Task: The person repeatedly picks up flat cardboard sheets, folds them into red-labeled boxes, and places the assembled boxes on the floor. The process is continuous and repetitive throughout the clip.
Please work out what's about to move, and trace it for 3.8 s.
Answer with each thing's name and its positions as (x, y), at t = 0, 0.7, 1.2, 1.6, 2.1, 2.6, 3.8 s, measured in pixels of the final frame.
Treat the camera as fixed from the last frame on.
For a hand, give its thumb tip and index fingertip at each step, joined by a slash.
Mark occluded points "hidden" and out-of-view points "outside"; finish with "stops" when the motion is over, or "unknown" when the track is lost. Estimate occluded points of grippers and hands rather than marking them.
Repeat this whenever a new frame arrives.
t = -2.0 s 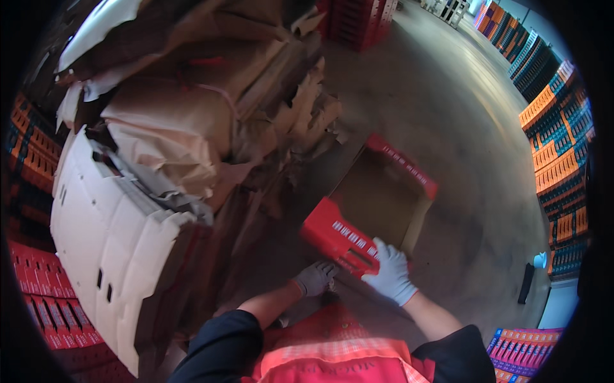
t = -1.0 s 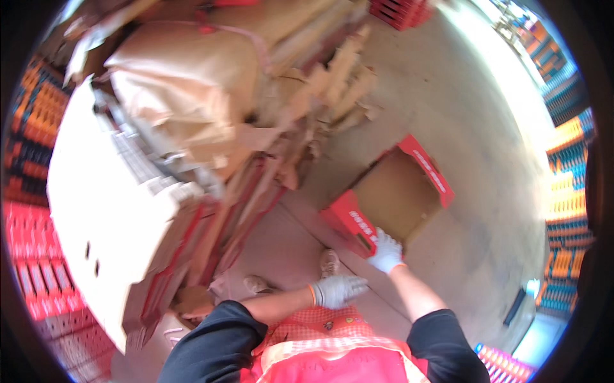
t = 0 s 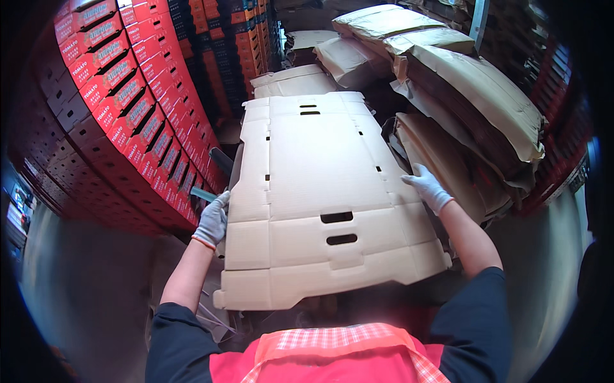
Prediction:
red cardboard tomato box: (321, 172) (330, 186) (341, 213) (332, 195) (353, 165) (371, 194) (346, 200)
left hand: (234, 195)/(247, 194) (244, 243)/(260, 232) (306, 277)/(297, 266) (283, 255)/(280, 248) (264, 230)/(283, 222) (376, 284)/(379, 233) (333, 90)/(325, 53)
right hand: (400, 177)/(410, 168) (421, 200)/(408, 192) (410, 279)/(400, 251) (397, 234)/(385, 210) (390, 154)/(382, 140) (374, 116)/(379, 108) (368, 182)/(354, 126)

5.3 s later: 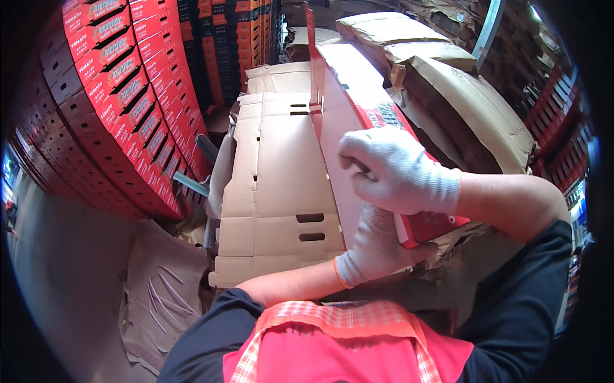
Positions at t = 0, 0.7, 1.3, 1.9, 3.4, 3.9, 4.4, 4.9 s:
red cardboard tomato box: (360, 134) (282, 126) (332, 195) (329, 227) (286, 208) (277, 206) (283, 213) (299, 169)
left hand: (426, 247)/(401, 171) (335, 325)/(351, 290) (269, 241)/(275, 223) (242, 311)/(269, 299) (367, 217)/(329, 152) (374, 220)/(340, 171) (267, 97)/(289, 93) (295, 293)/(282, 197)
right hand: (356, 173)/(353, 161) (347, 158)/(351, 153) (376, 248)/(369, 216) (408, 300)/(383, 275) (343, 126)/(345, 109) (359, 121)/(371, 121) (316, 199)/(297, 142) (348, 207)/(347, 211)

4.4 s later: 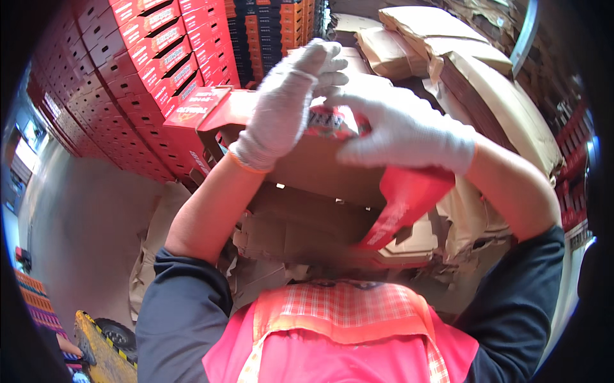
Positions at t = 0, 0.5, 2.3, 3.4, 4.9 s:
red cardboard tomato box: (317, 168) (334, 142) (296, 154) (442, 341) (441, 336)
left hand: (315, 56)/(333, 59) (318, 245)/(319, 147) (247, 238)/(219, 211) (371, 352)/(374, 350) (389, 346)/(409, 341)
right hand: (349, 157)/(336, 104) (377, 185)/(376, 189) (326, 214)/(316, 177) (399, 367)/(424, 360) (398, 354)/(417, 343)

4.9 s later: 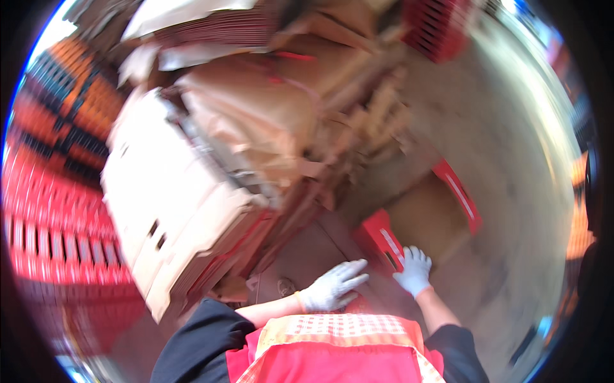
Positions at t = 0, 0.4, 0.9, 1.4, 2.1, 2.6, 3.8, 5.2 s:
red cardboard tomato box: (168, 196) (168, 196) (159, 184) (157, 193) (122, 222) (137, 245) (103, 291) (109, 261)
left hand: (350, 294)/(363, 277) (149, 254)/(119, 257) (139, 239)/(144, 240) (163, 212)/(147, 215) (124, 249)/(122, 252) (169, 319)/(182, 302) (155, 262)/(146, 244) (76, 224)/(72, 215)
right hand: (392, 275)/(402, 249) (230, 183)/(229, 180) (215, 127)/(219, 110) (185, 188)/(172, 166) (153, 176)/(144, 175) (202, 249)/(205, 240) (71, 240)/(62, 233) (81, 179)/(83, 176)

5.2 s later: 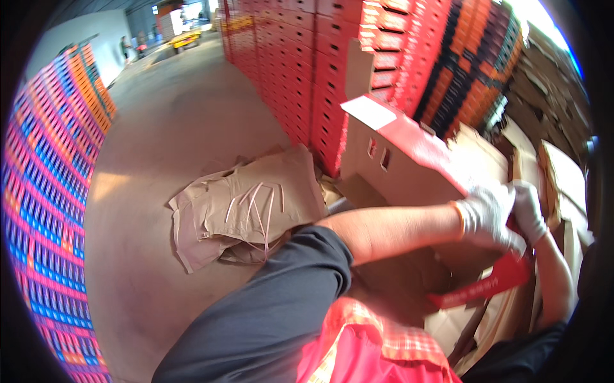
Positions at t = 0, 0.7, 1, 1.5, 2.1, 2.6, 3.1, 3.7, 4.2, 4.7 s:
red cardboard tomato box: (427, 196) (459, 204) (494, 216) (492, 208) (488, 200) (439, 212) (446, 239) (441, 264) (444, 249) (445, 227)
left hand: (512, 247)/(503, 205) (435, 285)/(462, 225) (497, 290)/(525, 247) (504, 290)/(516, 220) (483, 280)/(476, 213) (439, 255)/(459, 236) (396, 243)/(402, 236) (362, 289)/(372, 285) (394, 233)/(397, 220) (433, 300)/(433, 298)
right hand: (508, 195)/(508, 196) (509, 251)/(502, 246) (552, 248)/(553, 238) (523, 252)/(529, 249) (501, 148)/(497, 147) (484, 236)/(485, 233) (453, 304)/(465, 282) (441, 361)/(438, 338) (480, 288)/(478, 277) (497, 231)/(502, 199)

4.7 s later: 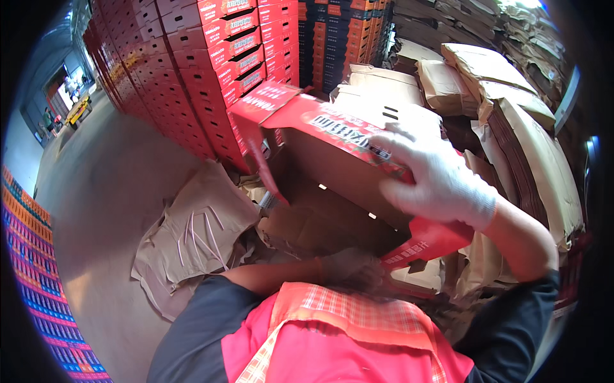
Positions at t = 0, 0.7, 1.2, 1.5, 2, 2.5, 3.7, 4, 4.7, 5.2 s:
red cardboard tomato box: (345, 177) (353, 170) (347, 173) (374, 152) (434, 168) (434, 148) (490, 241) outside (428, 382) (438, 382)
left hand: (382, 249)/(385, 245) (429, 192)/(412, 160) (397, 101)/(399, 75) (288, 218)/(289, 163) (461, 238)/(480, 176) (478, 247)/(440, 157) (307, 281)/(322, 261) (359, 352)/(377, 353) (371, 375)/(378, 376) (372, 371)/(389, 370)
right hand: (401, 155)/(389, 118) (442, 120)/(453, 132) (388, 151)/(389, 120) (451, 139)/(441, 127) (479, 163)/(472, 164) (455, 178)/(461, 172) (434, 328)/(477, 299) outside outside (395, 382)/(421, 379)

